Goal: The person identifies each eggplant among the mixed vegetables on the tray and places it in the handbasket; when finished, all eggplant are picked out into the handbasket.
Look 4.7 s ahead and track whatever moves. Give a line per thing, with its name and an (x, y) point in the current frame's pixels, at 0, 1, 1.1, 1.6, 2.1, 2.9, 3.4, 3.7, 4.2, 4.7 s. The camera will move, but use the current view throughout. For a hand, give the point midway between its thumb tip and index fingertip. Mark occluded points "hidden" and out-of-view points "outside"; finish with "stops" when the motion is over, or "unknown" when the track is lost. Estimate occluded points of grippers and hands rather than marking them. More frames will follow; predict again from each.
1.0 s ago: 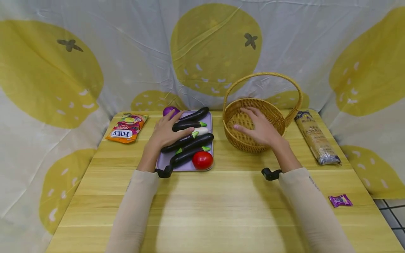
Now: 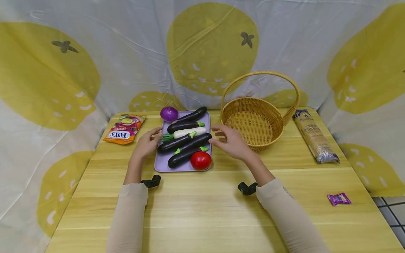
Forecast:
dark eggplant with green stem: (194, 143) (194, 143) (194, 143) (193, 143) (193, 142) (209, 134) (236, 124) (244, 120) (248, 117) (248, 116)
right hand: (206, 135) (200, 137) (200, 137) (200, 138) (200, 138) (216, 134) (242, 124) (251, 121) (255, 117) (255, 115)

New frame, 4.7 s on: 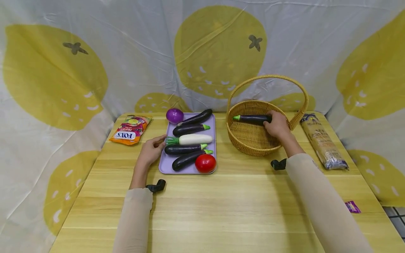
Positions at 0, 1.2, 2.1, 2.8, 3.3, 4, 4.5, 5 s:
dark eggplant with green stem: (184, 150) (184, 150) (184, 150) (184, 150) (184, 150) (183, 148) (187, 144) (200, 140)
right hand: (261, 118) (237, 128) (205, 147) (201, 146) (195, 146) (192, 147) (198, 143) (211, 139)

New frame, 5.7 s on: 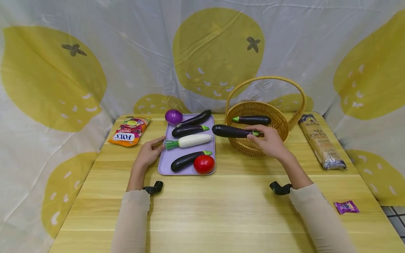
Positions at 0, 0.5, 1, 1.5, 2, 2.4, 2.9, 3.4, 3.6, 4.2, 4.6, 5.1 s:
dark eggplant with green stem: (233, 131) (249, 128) (249, 124) (248, 125) stops
right hand: (243, 133) (259, 129) (257, 126) (256, 125) (255, 124) (249, 126) (229, 135) (210, 144) (206, 146) (201, 150) (196, 151) (186, 154)

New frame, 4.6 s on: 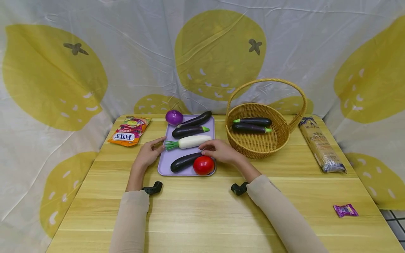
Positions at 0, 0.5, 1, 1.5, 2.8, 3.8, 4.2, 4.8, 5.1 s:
dark eggplant with green stem: (187, 162) (185, 162) (185, 160) (189, 151) (227, 132) (250, 132) stops
right hand: (196, 151) (187, 155) (185, 156) (190, 150) (229, 135) (251, 133) (250, 132) (247, 130) (239, 131)

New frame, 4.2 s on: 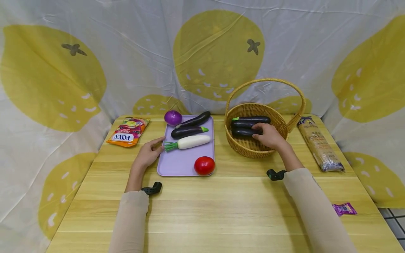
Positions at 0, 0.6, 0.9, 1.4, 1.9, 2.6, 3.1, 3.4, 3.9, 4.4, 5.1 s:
dark eggplant with green stem: (187, 131) (187, 131) (187, 131) (187, 131) (187, 131) (187, 131) (187, 134) (187, 134) (187, 134) (189, 131) (212, 132)
right hand: (249, 132) (246, 130) (238, 130) (214, 133) (198, 134) (191, 131) (189, 130) (191, 131) (192, 132) (195, 131) (218, 132)

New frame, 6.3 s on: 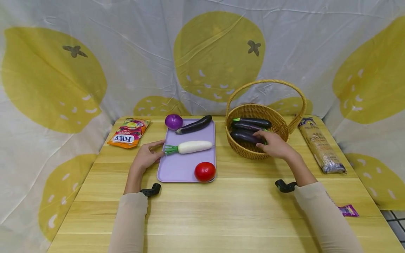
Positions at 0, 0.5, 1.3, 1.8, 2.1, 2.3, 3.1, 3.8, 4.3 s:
right hand: (251, 140) (250, 138) (226, 129) (209, 128) (203, 128) (200, 128) (195, 125) (196, 122) (196, 127)

